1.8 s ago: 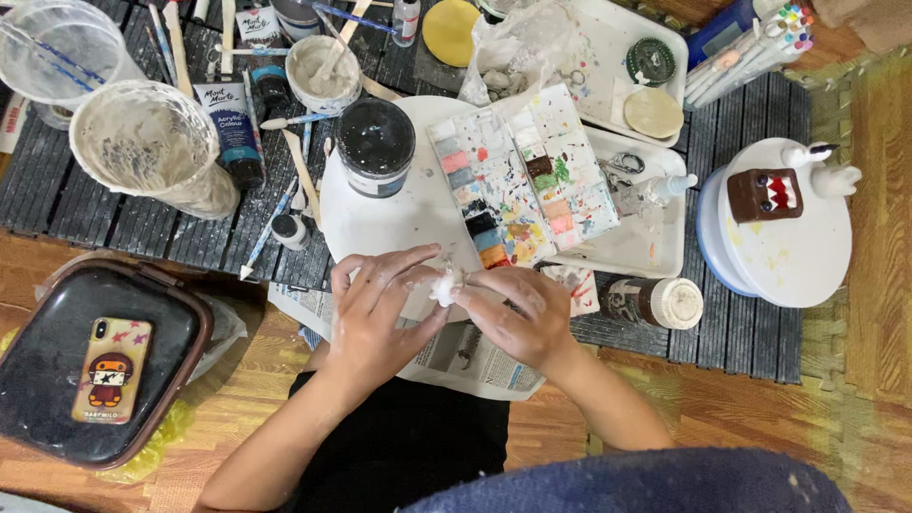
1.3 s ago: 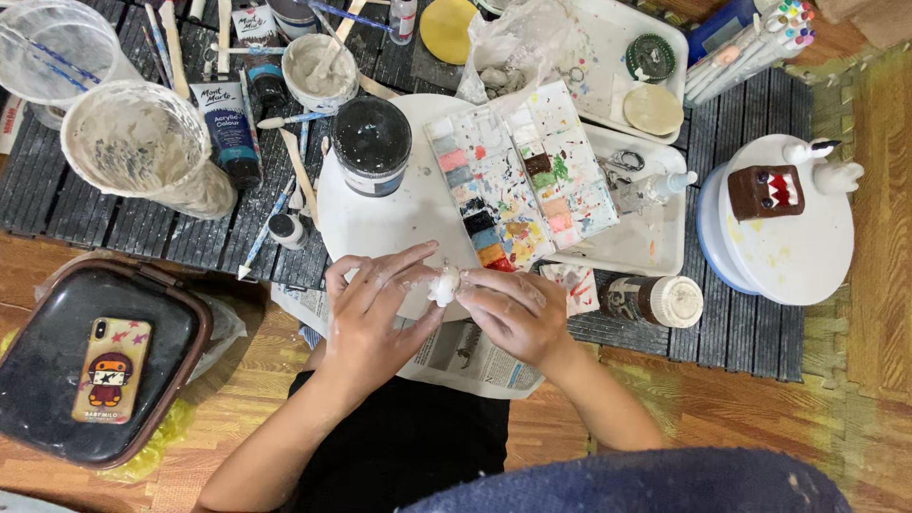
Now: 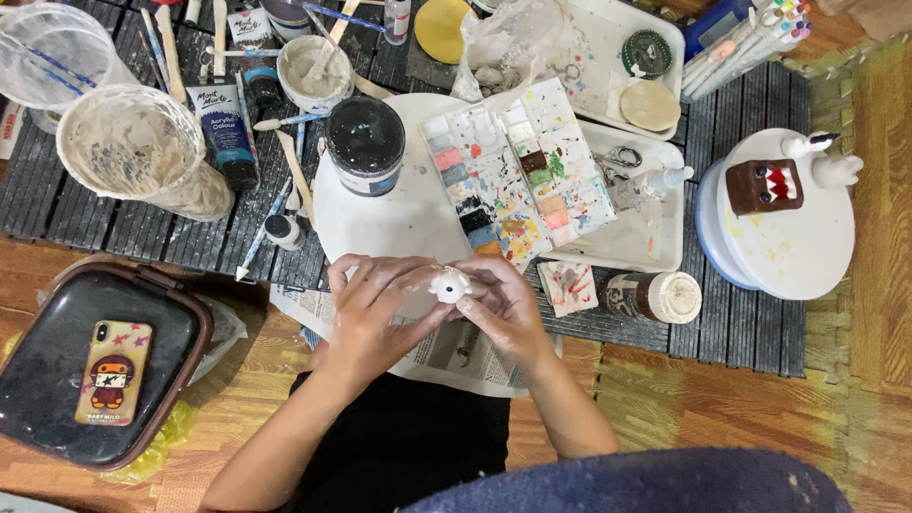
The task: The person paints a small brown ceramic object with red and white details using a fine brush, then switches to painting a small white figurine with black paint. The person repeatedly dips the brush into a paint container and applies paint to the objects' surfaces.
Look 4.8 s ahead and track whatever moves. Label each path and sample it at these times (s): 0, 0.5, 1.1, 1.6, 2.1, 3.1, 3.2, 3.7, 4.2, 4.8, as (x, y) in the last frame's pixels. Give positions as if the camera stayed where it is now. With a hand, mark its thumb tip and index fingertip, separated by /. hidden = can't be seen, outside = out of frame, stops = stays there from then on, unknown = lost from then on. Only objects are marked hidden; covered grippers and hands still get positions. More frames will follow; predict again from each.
small white figurine: (450, 285) (436, 284) (392, 286) (370, 238) (373, 235) (363, 222) (361, 223) (372, 212) (400, 221) (414, 228)
fine blue paintbrush: hidden hidden hidden hidden outside outside outside (610, 35) (555, 246) (535, 244)
left hand: (447, 302)/(434, 271) (438, 305)/(421, 274) (391, 298)/(398, 268) (353, 248)/(388, 225) (352, 243)/(388, 222) (344, 231)/(379, 216) (341, 230)/(374, 214) (365, 225)/(366, 198) (403, 241)/(394, 202) (416, 254)/(407, 213)
right hand: (464, 300)/(461, 265) (456, 294)/(448, 260) (453, 118)/(450, 97) outside outside outside outside (586, 36)/(587, 23) (578, 241)/(577, 236) (527, 238)/(525, 236)

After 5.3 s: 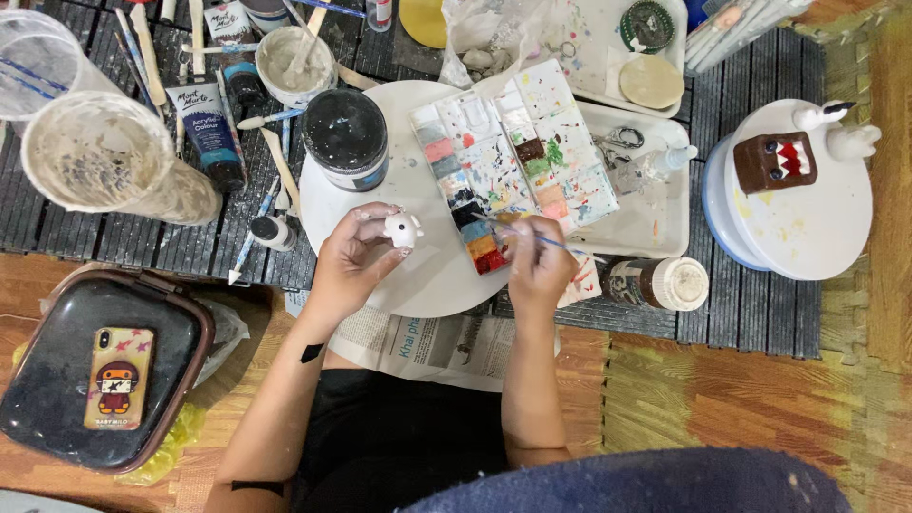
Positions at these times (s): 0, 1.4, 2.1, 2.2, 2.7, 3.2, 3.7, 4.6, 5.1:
small white figurine: (403, 229) (413, 241) (415, 241) (416, 242) (415, 240) (421, 245) stops
fine blue paintbrush: (530, 235) (498, 277) (500, 281) (501, 281) (499, 282) (503, 292) (492, 301) stops
left hand: (403, 255)/(394, 212) (409, 259)/(406, 224) (411, 259)/(407, 224) (412, 259)/(408, 224) (411, 258)/(407, 222) (418, 265)/(410, 228) (421, 267)/(410, 230) (417, 271)/(408, 238) (418, 269)/(410, 239)
right hand: (523, 224)/(521, 225) (471, 267)/(479, 259) (477, 269)/(485, 259) (477, 269)/(485, 259) (472, 269)/(480, 258) (473, 270)/(491, 264) (461, 277)/(481, 273) stops

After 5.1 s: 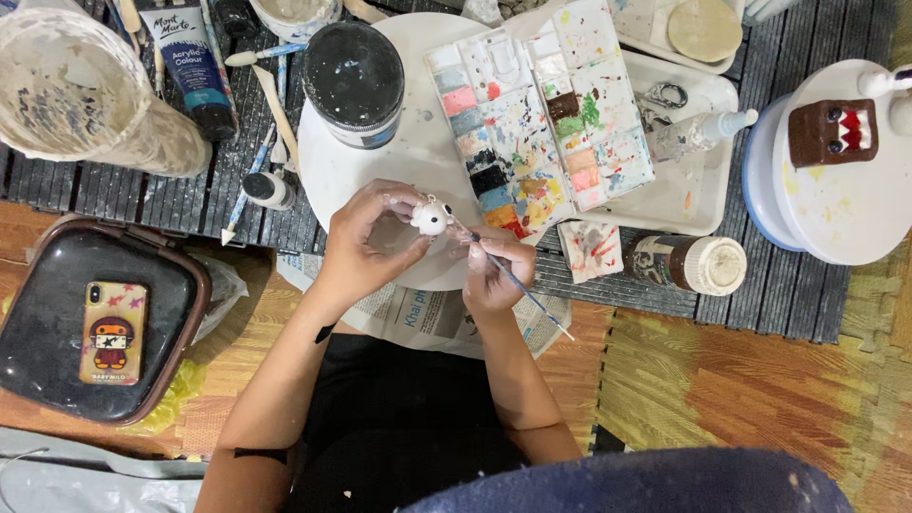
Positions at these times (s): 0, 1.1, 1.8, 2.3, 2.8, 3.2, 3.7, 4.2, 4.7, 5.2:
fine blue paintbrush: (509, 275) (514, 273) (518, 270) (519, 277) (517, 278) (518, 279) (518, 278) (535, 272) (526, 273) (521, 274)
right hand: (472, 248)/(493, 243) (478, 249)/(497, 241) (483, 244)/(501, 239) (480, 249)/(498, 242) (476, 249)/(494, 241) (478, 250)/(496, 242) (477, 249)/(495, 242) (503, 247)/(517, 239) (491, 249)/(503, 237) (483, 248)/(500, 237)

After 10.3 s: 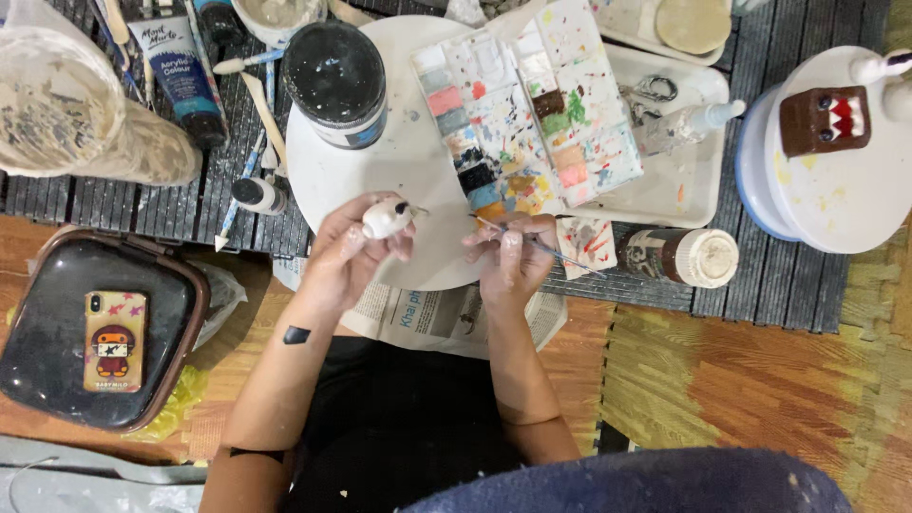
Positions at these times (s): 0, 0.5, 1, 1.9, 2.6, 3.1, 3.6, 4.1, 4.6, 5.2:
small white figurine: (386, 218) (382, 211) (380, 213) (398, 218) (401, 227) stops
fine blue paintbrush: (534, 244) (578, 166) (549, 163) (516, 254) (514, 260) (518, 257) (516, 268) stops
left hand: (358, 231)/(400, 204) (349, 202)/(400, 215) (346, 202)/(397, 218) (363, 205)/(415, 221) (367, 213)/(422, 227) (364, 214)/(418, 227) (366, 213)/(419, 227) stops
right hand: (513, 230)/(514, 225) (516, 167)/(523, 172) (489, 166)/(508, 168) (487, 240)/(489, 234) (472, 244)/(482, 237) (475, 242)/(484, 235) (479, 254)/(490, 244) (466, 253)/(479, 246) stops

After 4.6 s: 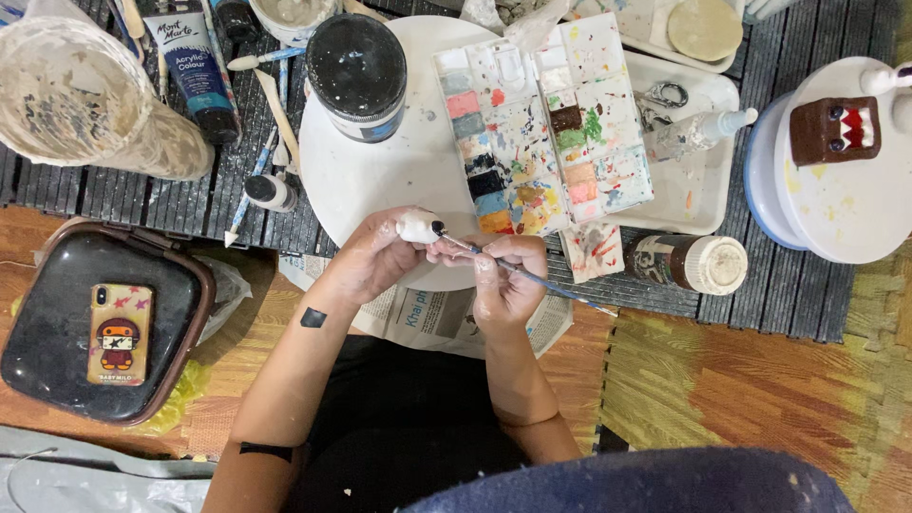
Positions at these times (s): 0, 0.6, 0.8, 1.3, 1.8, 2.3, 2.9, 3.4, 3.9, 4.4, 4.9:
small white figurine: (419, 227) (418, 228) (418, 228) (418, 228) (425, 231) (429, 231) (429, 229) (428, 229) (419, 228) (414, 226) (406, 213)
fine blue paintbrush: (527, 275) (528, 271) (530, 270) (542, 268) (529, 291) (526, 300) (529, 298) (529, 296) (539, 275) (526, 261) (513, 240)
left hand: (390, 218)/(438, 228) (388, 217)/(436, 229) (389, 217)/(436, 229) (383, 221)/(435, 233) (397, 232)/(434, 220) (402, 235)/(437, 225) (407, 236)/(437, 218) (404, 232)/(437, 216) (387, 219)/(437, 229) (377, 212)/(431, 228) (371, 199)/(414, 232)
right hand: (481, 254)/(493, 247) (486, 253)/(497, 246) (490, 251)/(498, 246) (509, 249)/(516, 245) (488, 265)/(505, 256) (480, 267)/(499, 259) (481, 264)/(499, 253) (485, 266)/(500, 255) (504, 258)/(512, 250) (498, 248)/(501, 241) (484, 234)/(495, 226)

